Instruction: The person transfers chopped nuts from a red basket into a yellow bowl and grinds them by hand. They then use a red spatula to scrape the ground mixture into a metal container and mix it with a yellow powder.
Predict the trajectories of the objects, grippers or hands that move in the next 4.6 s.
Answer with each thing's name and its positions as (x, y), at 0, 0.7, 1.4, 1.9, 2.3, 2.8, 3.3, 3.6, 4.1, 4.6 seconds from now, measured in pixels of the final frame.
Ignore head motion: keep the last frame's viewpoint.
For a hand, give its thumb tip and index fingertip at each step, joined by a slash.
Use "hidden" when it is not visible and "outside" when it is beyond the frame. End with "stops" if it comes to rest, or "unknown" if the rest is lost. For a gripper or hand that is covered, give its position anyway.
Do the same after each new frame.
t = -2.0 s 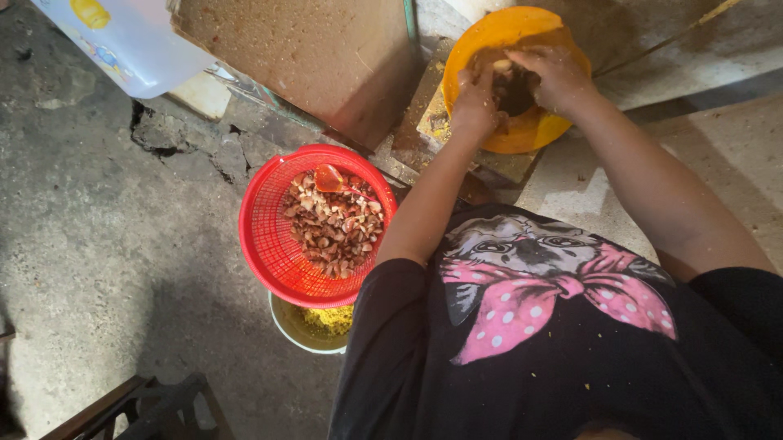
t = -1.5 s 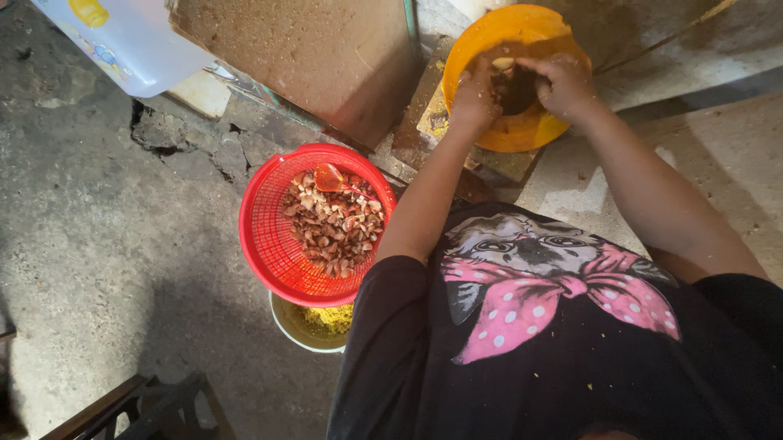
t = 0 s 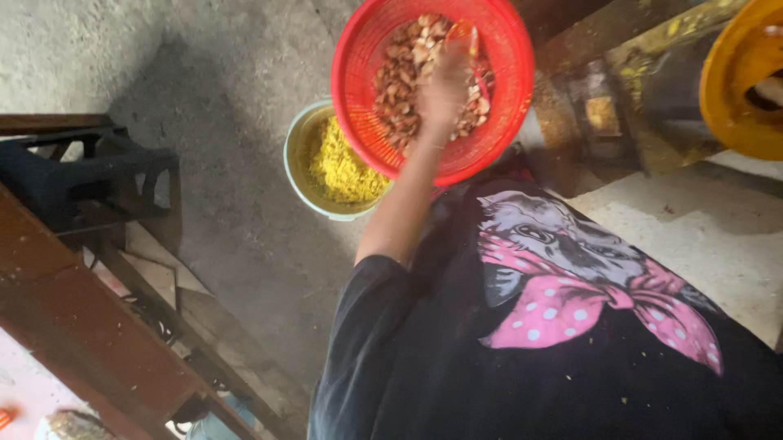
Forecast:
handful of chopped nuts: hidden hidden (436, 92) (445, 97) (433, 84) (419, 64) (429, 11) outside outside outside
left hand: (467, 71)/(463, 51) (414, 103)/(427, 112) (406, 64)/(436, 108) (407, 75)/(436, 106) (407, 85)/(439, 81) (388, 60)/(423, 48) outside outside outside outside
right hand: (709, 88)/(735, 68) (472, 72)/(486, 44) (419, 38)/(453, 14) (423, 82)/(443, 54) (420, 83)/(429, 65) (409, 61)/(425, 28) (419, 10)/outside outside outside outside

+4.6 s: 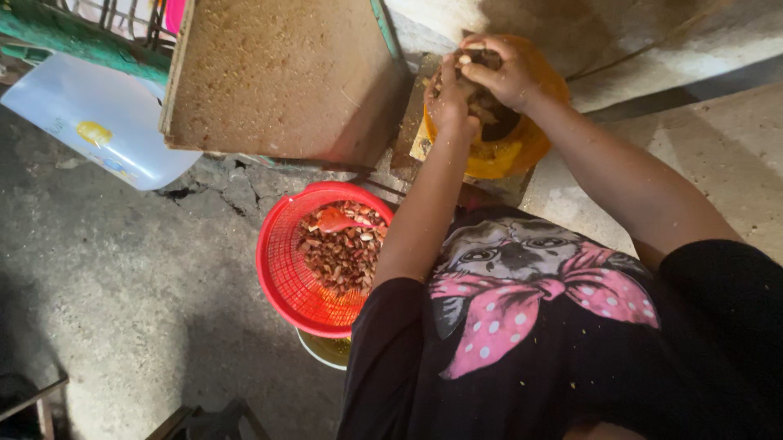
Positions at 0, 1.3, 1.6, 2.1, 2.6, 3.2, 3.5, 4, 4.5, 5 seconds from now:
left hand: (448, 57)/(450, 57) (453, 68)/(443, 66) (452, 68)/(439, 72) (452, 67)/(439, 72) (456, 66)/(454, 67) (457, 63)/(447, 62) (458, 64)/(449, 65) (460, 65)/(453, 65) (467, 66)/(454, 61) (488, 126)/(453, 57)
right hand: (463, 67)/(462, 45) (471, 76)/(465, 57) (471, 75)/(466, 53) (471, 76)/(466, 51) (471, 71)/(467, 51) (471, 71)/(465, 51) (471, 72)/(465, 52) (475, 69)/(471, 47) (480, 64)/(477, 45) (480, 65)/(475, 42)

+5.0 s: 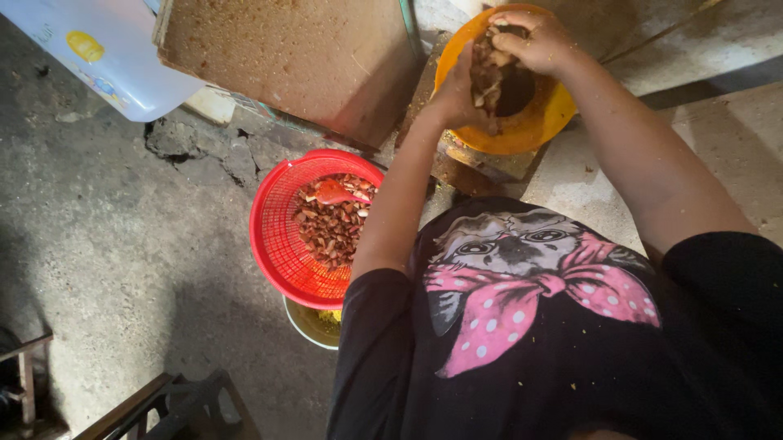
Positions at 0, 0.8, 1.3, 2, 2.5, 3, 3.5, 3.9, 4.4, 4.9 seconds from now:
left hand: (499, 107)/(472, 32) (500, 106)/(475, 54) (506, 107)/(473, 47) (487, 115)/(477, 52) (499, 120)/(477, 46) (500, 121)/(477, 46) (490, 105)/(486, 58) (487, 98)/(485, 59) (487, 97)/(484, 52) (502, 113)/(475, 47)
right hand: (499, 42)/(496, 19) (494, 44)/(493, 25) (491, 44)/(489, 32) (493, 43)/(490, 31) (493, 45)/(491, 28) (491, 53)/(490, 35) (489, 61)/(490, 35) (487, 51)/(490, 31) (490, 53)/(493, 34) (493, 58)/(496, 34)

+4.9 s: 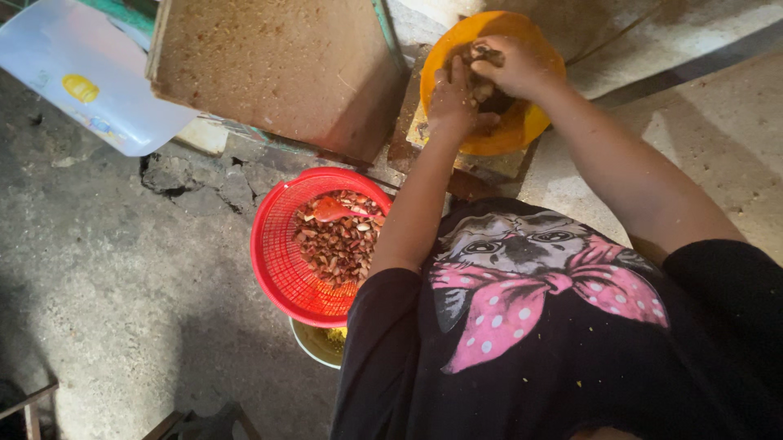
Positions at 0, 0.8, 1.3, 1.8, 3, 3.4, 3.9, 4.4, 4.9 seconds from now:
handful of chopped nuts: (482, 71) (487, 77) (484, 76) (478, 70) (432, 83) (433, 90) (446, 83) (461, 83) (456, 82)
left hand: (489, 121)/(456, 60) (480, 75)/(469, 52) (488, 112)/(457, 53) (471, 99)/(469, 34) (443, 80)/(433, 59) (444, 85)/(436, 67) (458, 88)/(444, 70) (459, 93)/(453, 72) (455, 91)/(451, 71)
right hand: (474, 69)/(476, 46) (481, 53)/(479, 28) (494, 82)/(487, 49) (524, 72)/(524, 62) (480, 64)/(481, 39) (455, 112)/(457, 84) (489, 105)/(487, 85) (481, 103)/(487, 78) (503, 85)/(500, 75)

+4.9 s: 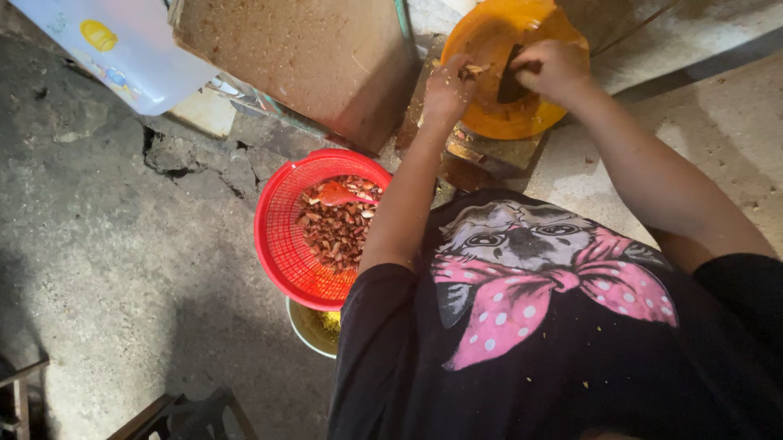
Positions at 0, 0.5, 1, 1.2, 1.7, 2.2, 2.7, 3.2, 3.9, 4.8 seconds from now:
yellow bowl-shaped lid with hole: (514, 67) (514, 67) (514, 67) (514, 67) (514, 67) (514, 67) (514, 67) (514, 67) (396, 8) (443, 44)
red plastic spatula: (339, 194) (339, 194) (339, 194) (339, 194) (339, 194) (320, 169) (336, 178) (420, 148) (516, 52) (528, 56)
handful of chopped nuts: (472, 71) (557, 29) hidden hidden hidden hidden hidden hidden hidden hidden
left hand: (472, 79)/(468, 59) (560, 42)/(554, 3) (453, 54)/(456, 38) (357, 133)/(350, 122) (332, 228)/(328, 224) (341, 217)/(338, 212) (309, 189)/(292, 177) (389, 107)/(379, 61) (467, 58)/(450, 16) (473, 118)/(480, 70)
right hand: (521, 76)/(518, 66) (568, 7)/(527, 22) (556, 50)/(542, 51) (559, 54)/(550, 59) (527, 76)/(516, 84) (370, 192)/(370, 185) (369, 186)/(369, 187) (443, 179)/(451, 178) (529, 96)/(536, 69) (552, 81)/(561, 73)

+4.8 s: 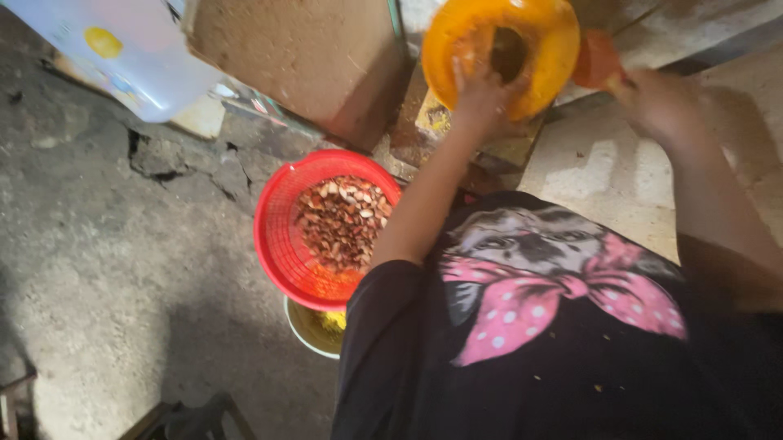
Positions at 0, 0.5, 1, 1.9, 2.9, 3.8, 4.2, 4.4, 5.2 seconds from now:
yellow bowl-shaped lid with hole: (500, 51) (517, 49) (464, 20) (475, 36) (451, 39) (416, 94) (351, 230) (338, 240) (335, 228)
red plastic spatula: (599, 65) (642, 98) hidden hidden (516, 81) (516, 88) (534, 21) (536, 42) (495, 80)
left hand: (516, 131)/(525, 78) (536, 120)/(541, 79) (531, 48)/(512, 1) (498, 88)/(510, 36) (488, 87)/(485, 33) (429, 152)/(427, 128) (310, 239)/(323, 227) (310, 252)/(315, 265) (388, 150)/(372, 141)
right hand: (609, 90)/(617, 81) (642, 137)/(649, 114) (554, 69)/(555, 57) (560, 86)/(566, 87) (537, 92)/(533, 90) (534, 98)/(537, 88) (566, 31)/(549, 17) (560, 45)/(556, 41) (512, 91)/(515, 91)

